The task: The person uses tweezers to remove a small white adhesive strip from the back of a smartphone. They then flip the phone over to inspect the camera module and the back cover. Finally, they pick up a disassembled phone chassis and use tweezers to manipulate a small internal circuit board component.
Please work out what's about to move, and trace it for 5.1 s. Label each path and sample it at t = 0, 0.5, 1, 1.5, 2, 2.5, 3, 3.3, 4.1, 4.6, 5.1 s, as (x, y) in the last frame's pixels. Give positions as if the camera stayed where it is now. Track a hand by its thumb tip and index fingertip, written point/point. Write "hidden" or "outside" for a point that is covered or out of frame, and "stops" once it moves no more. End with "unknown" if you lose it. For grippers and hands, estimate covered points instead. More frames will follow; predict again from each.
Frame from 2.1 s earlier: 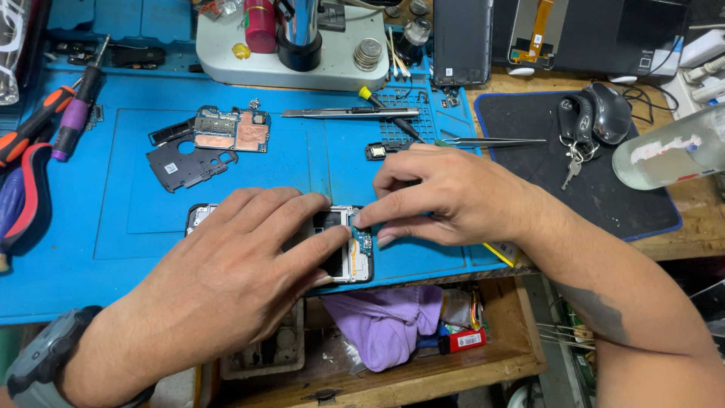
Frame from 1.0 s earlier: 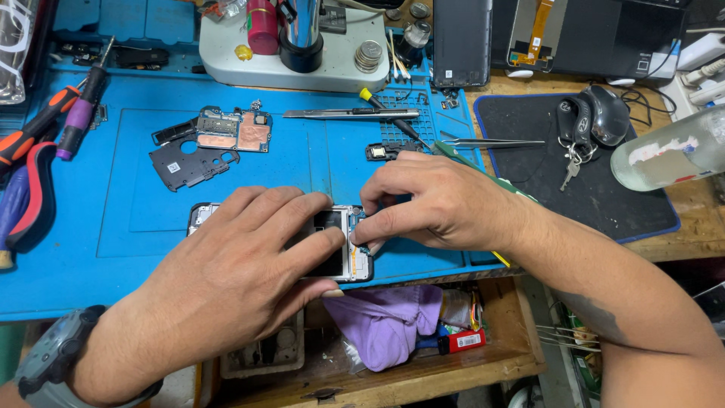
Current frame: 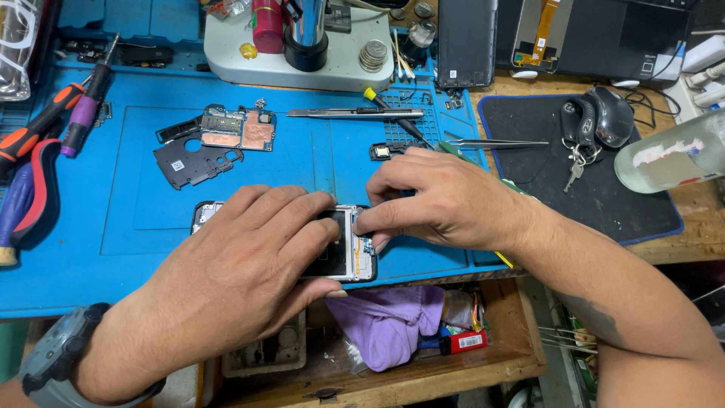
left hand: (335, 287)/(332, 223) (336, 286)/(326, 225) (335, 286)/(334, 229) (335, 285)/(365, 234) (341, 284)/(357, 231) (345, 285)/(357, 229) (343, 287)/(352, 227) (341, 289)/(346, 221) (340, 289)/(346, 222) (342, 291)/(352, 232) (340, 291)/(351, 237)
right hand: (379, 251)/(359, 229) (379, 250)/(368, 218) (386, 233)/(363, 220) (379, 229)/(362, 216) (405, 226)/(396, 214) (393, 235)/(383, 226) (397, 236)/(381, 226) (396, 225)/(385, 212) (386, 248)/(373, 217) (378, 252)/(377, 211) (380, 250)/(378, 213)

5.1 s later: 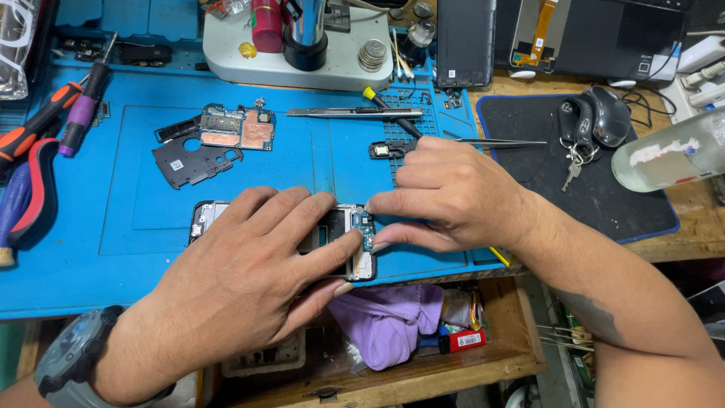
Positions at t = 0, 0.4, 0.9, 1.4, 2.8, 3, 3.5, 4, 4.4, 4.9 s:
left hand: (340, 290)/(351, 236) (338, 291)/(352, 235) (340, 290)/(354, 240) (342, 289)/(352, 238) (337, 289)/(352, 237) (337, 289)/(353, 237) (338, 286)/(359, 238) (339, 287)/(357, 238) (340, 284)/(324, 226) (338, 287)/(358, 228)
right hand: (380, 249)/(377, 212) (386, 270)/(374, 214) (381, 262)/(376, 215) (393, 236)/(383, 216) (404, 259)/(385, 247) (404, 260)/(384, 247) (403, 257)/(385, 247) (398, 254)/(371, 233) (394, 259)/(372, 234) (401, 252)/(376, 235)

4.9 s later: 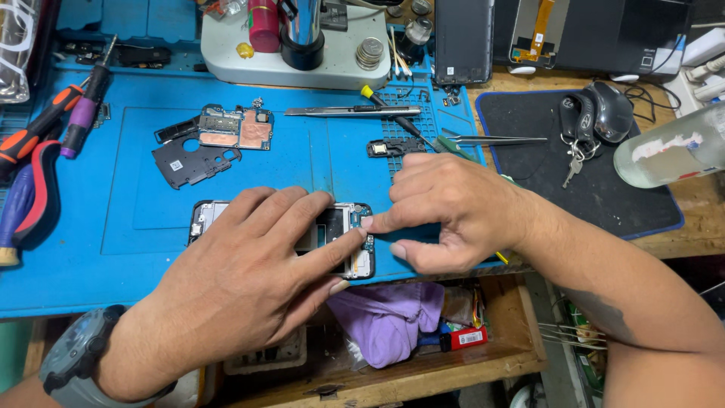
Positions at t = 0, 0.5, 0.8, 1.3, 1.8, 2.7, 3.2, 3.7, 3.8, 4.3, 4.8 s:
left hand: (337, 286)/(357, 227) (338, 284)/(352, 231) (336, 284)/(357, 226) (339, 282)/(356, 228) (339, 282)/(350, 218) (322, 284)/(353, 230) (338, 277)/(361, 224) stops
right hand: (401, 251)/(376, 233) (397, 234)/(377, 220) (392, 246)/(374, 228) (395, 247)/(361, 220) (384, 230)/(370, 200) (376, 219)/(357, 197) (374, 212)/(360, 187) (393, 255)/(384, 244) (393, 253)/(384, 244) (394, 244)/(377, 228) (392, 248)/(378, 227)

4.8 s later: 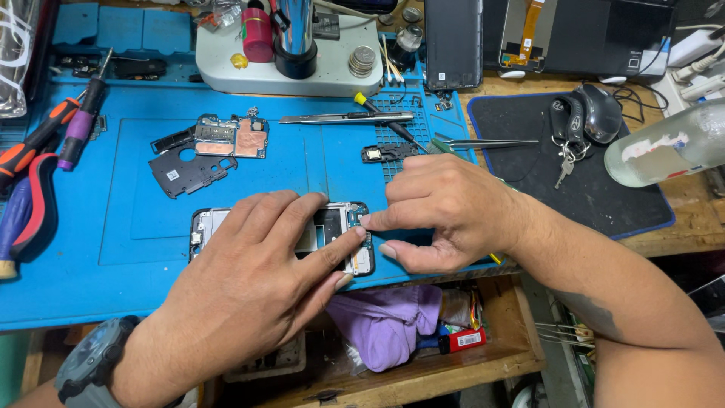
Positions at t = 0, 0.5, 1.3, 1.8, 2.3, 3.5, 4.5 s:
left hand: (339, 280)/(358, 222) (339, 278)/(355, 225) (335, 282)/(358, 226) (338, 280)/(358, 222) (335, 280)/(360, 220) (293, 289)/(294, 192) (327, 350)/(278, 336)
right hand: (388, 252)/(374, 232) (386, 250)/(365, 221) (380, 251)/(364, 224) (379, 257)/(365, 226) (384, 247)/(366, 224) (453, 121)/(451, 106) (533, 57)/(540, 49)

